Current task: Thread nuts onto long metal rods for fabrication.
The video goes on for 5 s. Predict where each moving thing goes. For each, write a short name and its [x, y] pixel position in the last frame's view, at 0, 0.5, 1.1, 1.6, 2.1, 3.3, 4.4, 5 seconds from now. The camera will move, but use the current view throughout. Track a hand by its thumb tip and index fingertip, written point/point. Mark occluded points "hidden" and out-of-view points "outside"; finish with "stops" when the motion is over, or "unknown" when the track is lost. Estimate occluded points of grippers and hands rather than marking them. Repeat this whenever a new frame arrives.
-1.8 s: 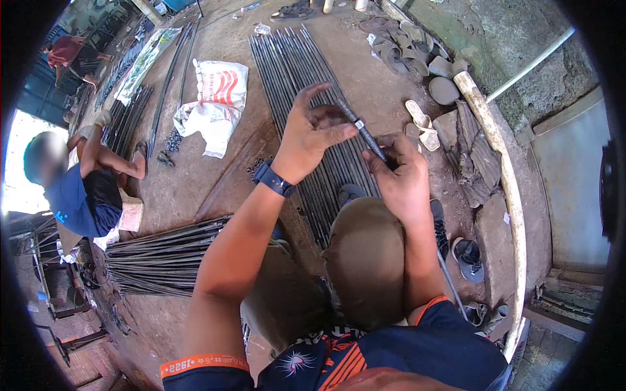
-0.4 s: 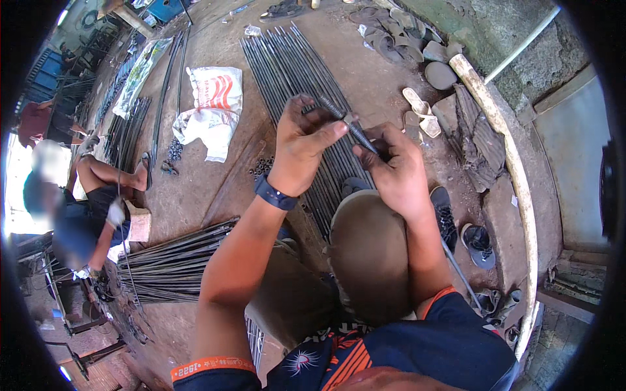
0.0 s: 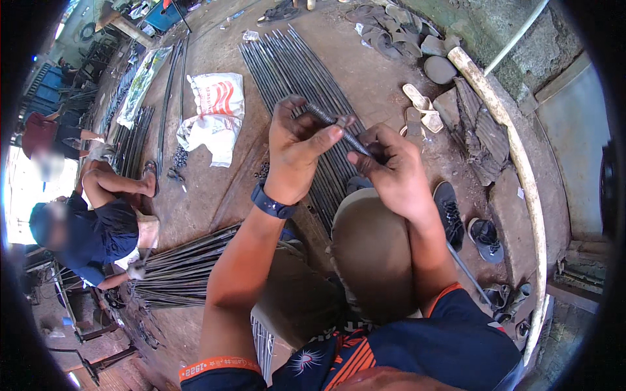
left hand: [333, 130]/[311, 95] [336, 131]/[318, 91] [329, 131]/[314, 91] [332, 133]/[315, 100] [330, 133]/[314, 98] [331, 135]/[318, 108] [331, 136]/[320, 110] [324, 134]/[307, 103]

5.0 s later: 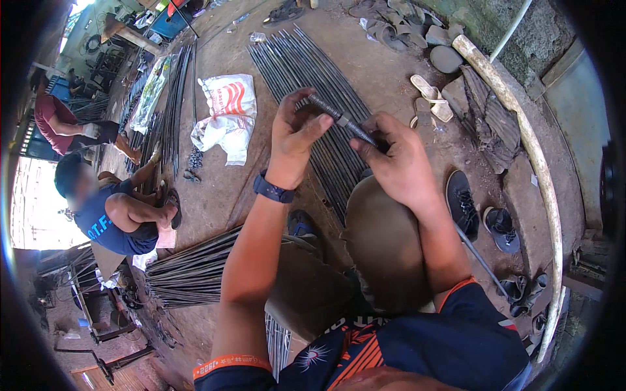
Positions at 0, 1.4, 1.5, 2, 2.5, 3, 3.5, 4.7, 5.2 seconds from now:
long threaded metal rod: [360, 133] [359, 115] [352, 121] [340, 158] [342, 164] [341, 167] [340, 179] [348, 174] [353, 162]
steel hex nut: [343, 120] [349, 107] [343, 115] [334, 154] [334, 159] [335, 164] [335, 176] [341, 170] [347, 157]
steel hex nut: hidden hidden hidden hidden hidden hidden [289, 165] [329, 160] [332, 147]
left hand: [330, 120]/[313, 93] [344, 112]/[348, 110] [332, 119]/[335, 117] [324, 163]/[327, 159] [334, 155]/[334, 161] [309, 171]/[308, 167] [285, 174]/[291, 165] [323, 157]/[326, 157] [328, 145]/[331, 146]
right hand: [362, 142]/[368, 133] [358, 125]/[364, 118] [352, 129]/[358, 123] [337, 161]/[342, 158] [343, 169]/[344, 164] [336, 173]/[341, 169] [336, 182]/[343, 180] [344, 175]/[350, 175] [351, 163]/[357, 161]

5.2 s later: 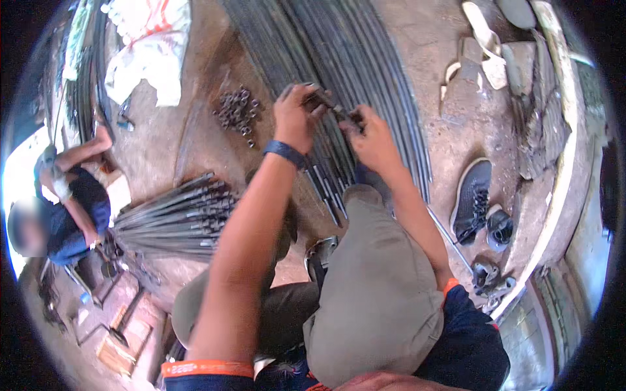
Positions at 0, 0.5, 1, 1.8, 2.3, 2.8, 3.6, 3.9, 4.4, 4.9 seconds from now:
long threaded metal rod: [347, 120] [350, 119] [350, 126] [361, 122] stops
steel hex nut: [338, 110] [341, 108] [340, 117] [352, 114] stops
left hand: [306, 86]/[310, 87] [307, 85]/[320, 80] [312, 90]/[315, 88] [316, 90]/[320, 85] [321, 90]/[324, 85] [317, 88]/[321, 84] [303, 87]/[311, 90] [309, 86]/[316, 87] [299, 85]/[315, 86] [309, 84]/[320, 86]
right hand: [344, 124]/[354, 118] [348, 125]/[356, 115] [348, 132]/[357, 124] [357, 130]/[365, 125] [356, 128]/[363, 124] [357, 128]/[364, 124] [353, 130]/[363, 126] stops

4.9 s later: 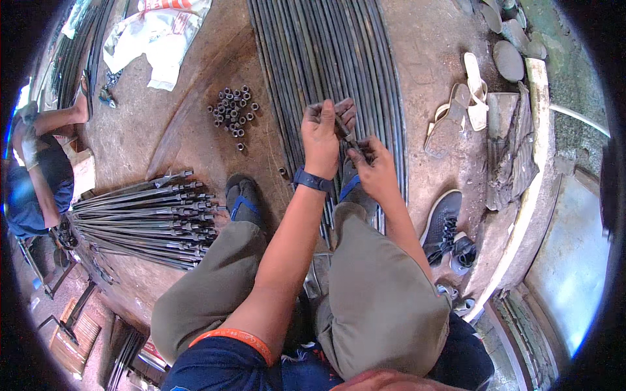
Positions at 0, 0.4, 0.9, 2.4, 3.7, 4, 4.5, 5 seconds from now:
steel hex nut: [333, 110] [336, 108] [337, 109] [340, 110] [339, 112] [341, 113] stops
left hand: [324, 101]/[331, 105] [328, 101]/[339, 102] [332, 106]/[334, 105] [330, 111]/[319, 101] [329, 112]/[320, 102] [335, 111]/[325, 102] [325, 113]/[323, 108] [347, 114]/[338, 107]

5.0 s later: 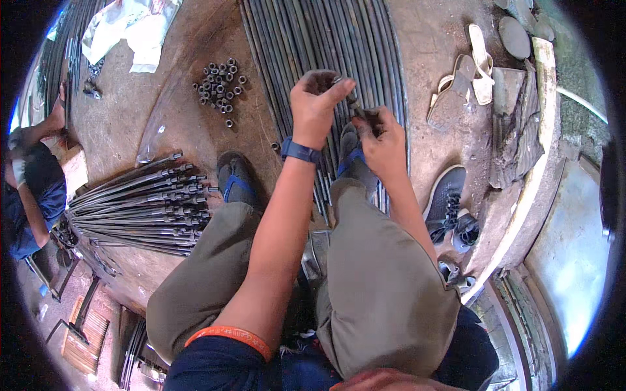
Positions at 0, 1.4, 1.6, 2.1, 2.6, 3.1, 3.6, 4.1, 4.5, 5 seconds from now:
steel hex nut: [342, 83] [346, 85] [349, 84] [350, 81] [352, 87] [351, 83] [349, 88] [352, 88] [352, 97] [356, 100]
left hand: [345, 83]/[335, 76] [342, 84]/[328, 74] [351, 82]/[331, 72] [347, 79]/[322, 59] [351, 83]/[320, 63] [347, 82]/[318, 61] [349, 86]/[316, 63] [347, 88]/[321, 69] [349, 87]/[314, 68] [350, 85]/[316, 66]

